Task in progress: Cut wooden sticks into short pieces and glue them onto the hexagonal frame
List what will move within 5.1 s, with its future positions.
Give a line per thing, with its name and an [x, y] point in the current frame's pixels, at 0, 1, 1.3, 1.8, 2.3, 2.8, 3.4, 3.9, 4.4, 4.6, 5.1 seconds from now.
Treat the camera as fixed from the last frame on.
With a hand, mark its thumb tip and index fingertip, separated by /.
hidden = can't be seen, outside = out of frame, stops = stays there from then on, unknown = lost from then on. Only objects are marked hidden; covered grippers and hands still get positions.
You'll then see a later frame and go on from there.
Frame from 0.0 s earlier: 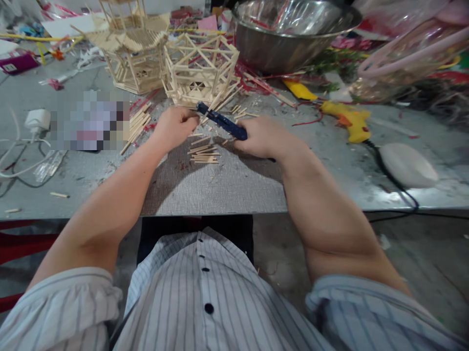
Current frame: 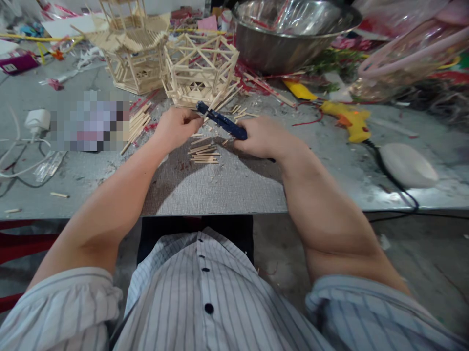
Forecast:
blue cutting pliers: [226, 123] [218, 119] [218, 115] [222, 113] [228, 117] [230, 118] [226, 116] [245, 116] [246, 112] stops
short wooden stick: [203, 115] [201, 104] [200, 102] [203, 102] [205, 106] [208, 107] [207, 103] [208, 110] [214, 120] [216, 123] [216, 124]
left hand: [196, 121]/[198, 129] [198, 110]/[196, 127] [198, 110]/[200, 114] [204, 104]/[204, 120] [204, 108]/[203, 121] [205, 110]/[206, 120] [203, 108]/[202, 126] [205, 114]/[198, 132] [209, 125]/[206, 136] [212, 126]/[208, 139] [215, 125]/[205, 140]
right hand: [228, 144]/[235, 142] [227, 141]/[223, 135] [227, 139]/[221, 123] [230, 142]/[219, 114] [233, 146]/[220, 122] [239, 146]/[221, 119] [235, 142]/[220, 110] [240, 137]/[250, 110] [221, 123]/[212, 111] [217, 125]/[212, 125] [218, 123]/[213, 124]

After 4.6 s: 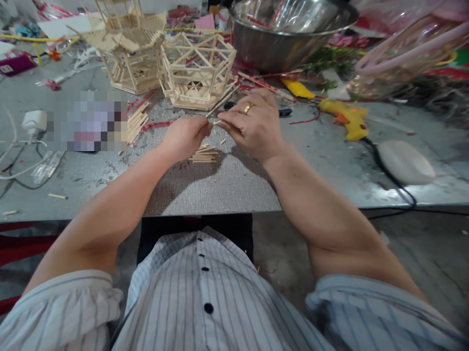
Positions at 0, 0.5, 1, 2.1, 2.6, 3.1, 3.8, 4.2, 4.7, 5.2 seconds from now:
short wooden stick: [213, 123] [214, 123] [214, 123] [214, 146] [204, 127] [198, 134] [198, 135] [196, 136] [202, 141] [202, 143]
small wooden stick offcut: hidden hidden hidden hidden [217, 128] [214, 139] [213, 140] [209, 138] [211, 142] [223, 123]
left hand: [209, 125]/[205, 138] [212, 124]/[203, 140] [212, 124]/[201, 140] [212, 146]/[206, 158] [198, 134]/[205, 137] [193, 133]/[191, 137] [187, 133]/[194, 133] [181, 133]/[188, 133] [188, 139]/[201, 142] [188, 140]/[202, 142]
right hand: [214, 125]/[209, 124] [215, 123]/[210, 124] [214, 122]/[212, 131] [212, 149]/[215, 154] [216, 132]/[211, 136] [214, 139]/[213, 140] [217, 141]/[211, 143] [213, 140]/[207, 143] [214, 145]/[208, 148] [224, 126]/[223, 125]

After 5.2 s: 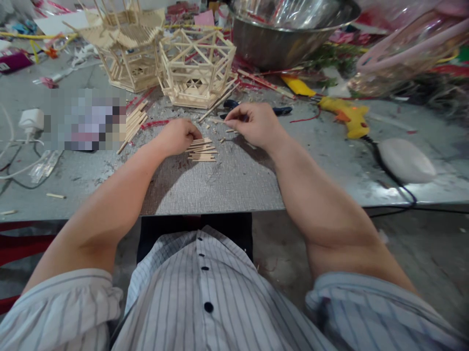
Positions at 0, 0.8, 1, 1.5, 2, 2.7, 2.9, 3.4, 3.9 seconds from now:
long wooden stick: [219, 100] [219, 100] [219, 100] [223, 96] [223, 94] [217, 95] [210, 84] [228, 73] [209, 64]
small wooden stick offcut: [223, 122] [278, 96] hidden hidden hidden hidden hidden hidden hidden
left hand: [187, 139]/[201, 141] [196, 146]/[199, 144] [197, 149]/[196, 146] [195, 151]/[193, 150] [194, 145]/[191, 147] [188, 123]/[191, 123] [185, 114]/[186, 114] [199, 131]/[196, 129] unknown
right hand: [223, 125]/[222, 124] [272, 95]/[276, 90] [254, 97]/[250, 100] [209, 119]/[204, 125] [198, 117]/[201, 125] [201, 117]/[201, 124] [197, 98]/[196, 103] [228, 54]/[239, 57] [191, 112]/[196, 121]

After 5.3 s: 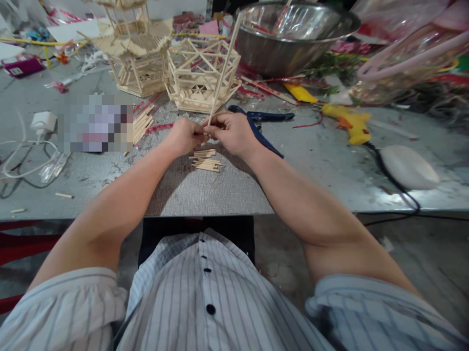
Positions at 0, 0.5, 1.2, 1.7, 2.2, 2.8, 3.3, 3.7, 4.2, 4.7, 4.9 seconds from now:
blue cutting pliers: [254, 121] [254, 121] [254, 121] [254, 121] [254, 121] [254, 121] [254, 121] [254, 121] [272, 85] [296, 38] [282, 40]
long wooden stick: [224, 72] [220, 74] [240, 70] [196, 64] [191, 59] [224, 59] [240, 56] [238, 55] [215, 48] [209, 45] [203, 43]
left hand: [205, 138]/[199, 145] [206, 139]/[200, 144] [210, 137]/[207, 143] [207, 118]/[204, 126] [208, 115]/[208, 125] [214, 130]/[209, 137] [219, 125]/[218, 133] [209, 118]/[209, 129] [197, 111]/[199, 119] [197, 106]/[197, 117] [197, 103]/[197, 115]
right hand: [200, 128]/[200, 129] [199, 131]/[203, 138] [200, 121]/[209, 126] [198, 137]/[201, 115] [199, 138]/[200, 122] [204, 121]/[207, 125] [203, 113]/[215, 122] [219, 108]/[228, 112] unknown

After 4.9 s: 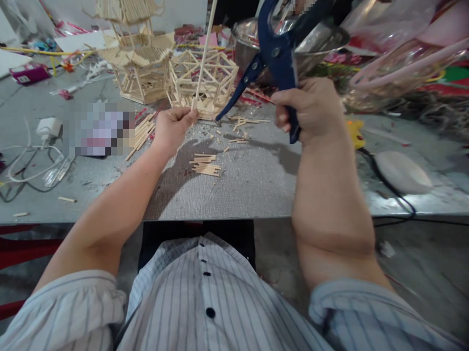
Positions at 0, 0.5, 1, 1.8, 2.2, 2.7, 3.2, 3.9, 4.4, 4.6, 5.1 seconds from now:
blue cutting pliers: [277, 57] [258, 70] [271, 66] [216, 112] [214, 112] [216, 124] [218, 127] [215, 126] [213, 125] [213, 123] [215, 121]
long wooden stick: [204, 56] [218, 60] [227, 60] [218, 58] [225, 61] [218, 73] [220, 77] [222, 81] [223, 82] [224, 76] [226, 69]
left hand: [198, 110]/[198, 121] [205, 121]/[206, 125] [208, 119]/[208, 129] [186, 110]/[187, 124] [185, 112]/[188, 119] [188, 121]/[189, 132] unknown
right hand: [269, 101]/[281, 107] [246, 107]/[249, 102] [230, 108]/[235, 110] [218, 136]/[221, 114] [222, 138]/[222, 114] [221, 145]/[223, 146] [222, 149]/[225, 149] [221, 145]/[221, 148] [217, 145]/[222, 150] [217, 143]/[222, 148] [219, 145]/[222, 143]

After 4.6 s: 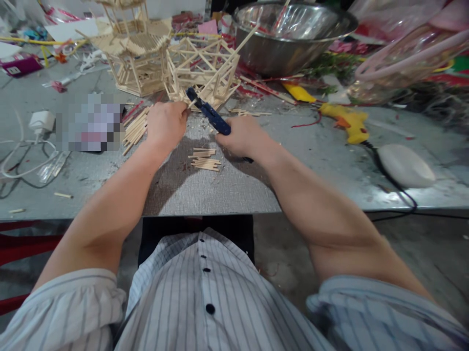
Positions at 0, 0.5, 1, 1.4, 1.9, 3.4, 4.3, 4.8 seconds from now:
blue cutting pliers: [213, 115] [214, 113] [212, 114] [211, 110] hidden [253, 116] [285, 107] [285, 107]
long wooden stick: [224, 65] [226, 57] [226, 60] [225, 50] [231, 50] [241, 84] [256, 101] [257, 107]
left hand: [184, 115]/[181, 126] [186, 111]/[184, 125] [184, 112]/[183, 125] [184, 107]/[183, 121] [189, 106]/[184, 121] [203, 125]/[202, 133] [209, 132]/[205, 139] [208, 128]/[204, 138]
right hand: [217, 137]/[221, 142] [219, 139]/[221, 137] [218, 137]/[220, 139] [220, 137]/[218, 130] unknown

